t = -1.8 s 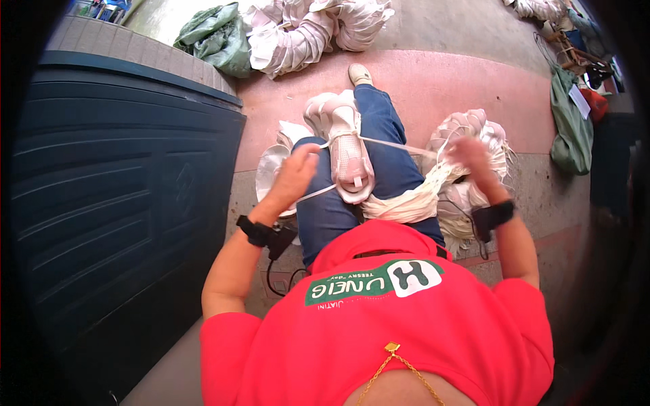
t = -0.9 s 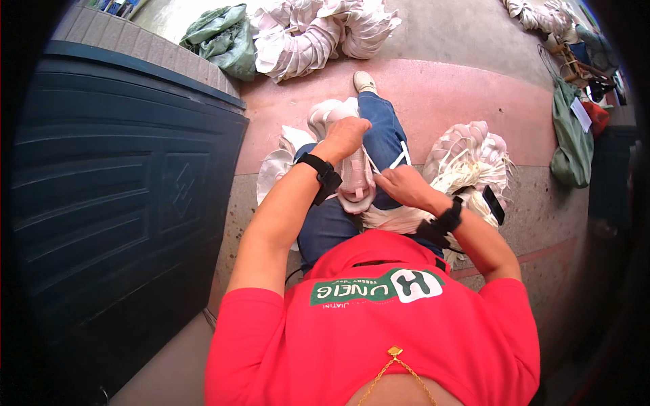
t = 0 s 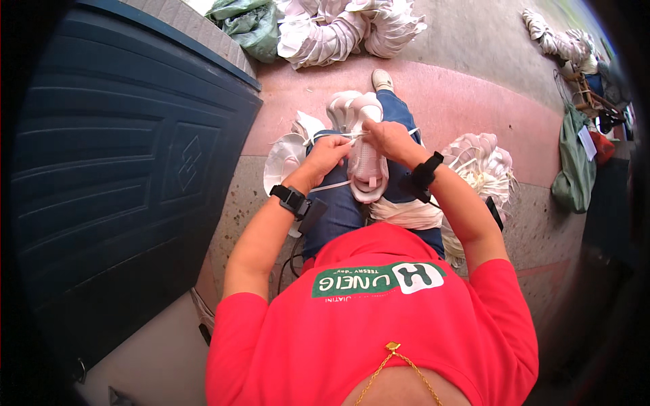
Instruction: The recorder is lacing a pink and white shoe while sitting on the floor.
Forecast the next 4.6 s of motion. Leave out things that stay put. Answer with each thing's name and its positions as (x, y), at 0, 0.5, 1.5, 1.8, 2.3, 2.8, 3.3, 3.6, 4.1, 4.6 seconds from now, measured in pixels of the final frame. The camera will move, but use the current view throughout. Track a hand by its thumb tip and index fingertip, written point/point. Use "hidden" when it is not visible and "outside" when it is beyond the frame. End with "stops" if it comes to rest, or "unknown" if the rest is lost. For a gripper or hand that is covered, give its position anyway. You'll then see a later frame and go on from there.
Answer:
white shoelace: (354, 136) (362, 122) (367, 134) (356, 133) (353, 136) (349, 138) (351, 140) (393, 147) (405, 148) (380, 141)
left hand: (352, 147)/(355, 147) (354, 132)/(353, 132) (359, 136)/(352, 134) (352, 148)/(348, 134) (351, 145)/(347, 135) (343, 147)/(349, 137) (347, 148)/(350, 136) (366, 176)/(376, 165) (403, 202)/(402, 203) (377, 146)/(379, 143)
right hand: (368, 135)/(371, 129) (372, 124)/(376, 124) (370, 134)/(370, 142) (359, 138)/(360, 141) (356, 144)/(359, 147) (353, 143)/(355, 143) (355, 146)/(360, 148) (381, 200)/(384, 198) (404, 164)/(396, 168) (388, 139)/(380, 140)

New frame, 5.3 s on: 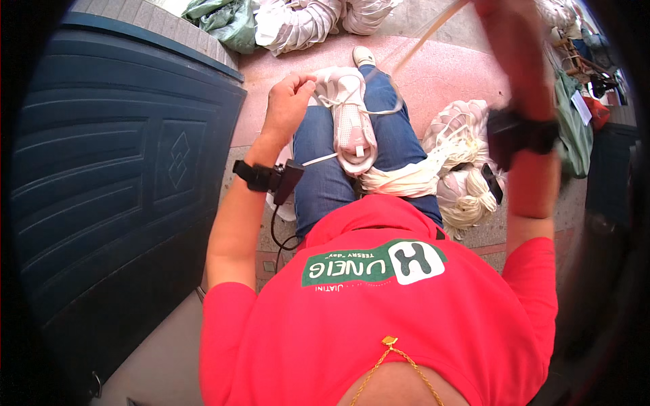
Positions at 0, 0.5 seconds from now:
white shoelace: (366, 86) (382, 84)
left hand: (316, 85)/(319, 83) (351, 94)/(349, 89)

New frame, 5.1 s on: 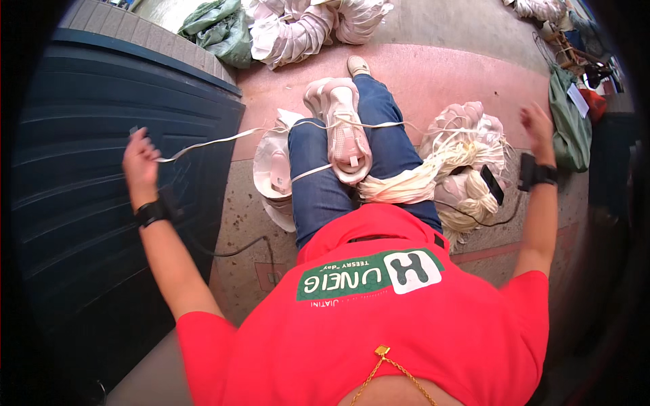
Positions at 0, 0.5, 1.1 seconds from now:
left hand: (142, 131)/(147, 128) (326, 126)/(324, 125) (328, 123)/(326, 123)
right hand: (529, 110)/(528, 102) (370, 129)/(368, 127) (366, 123)/(365, 121)

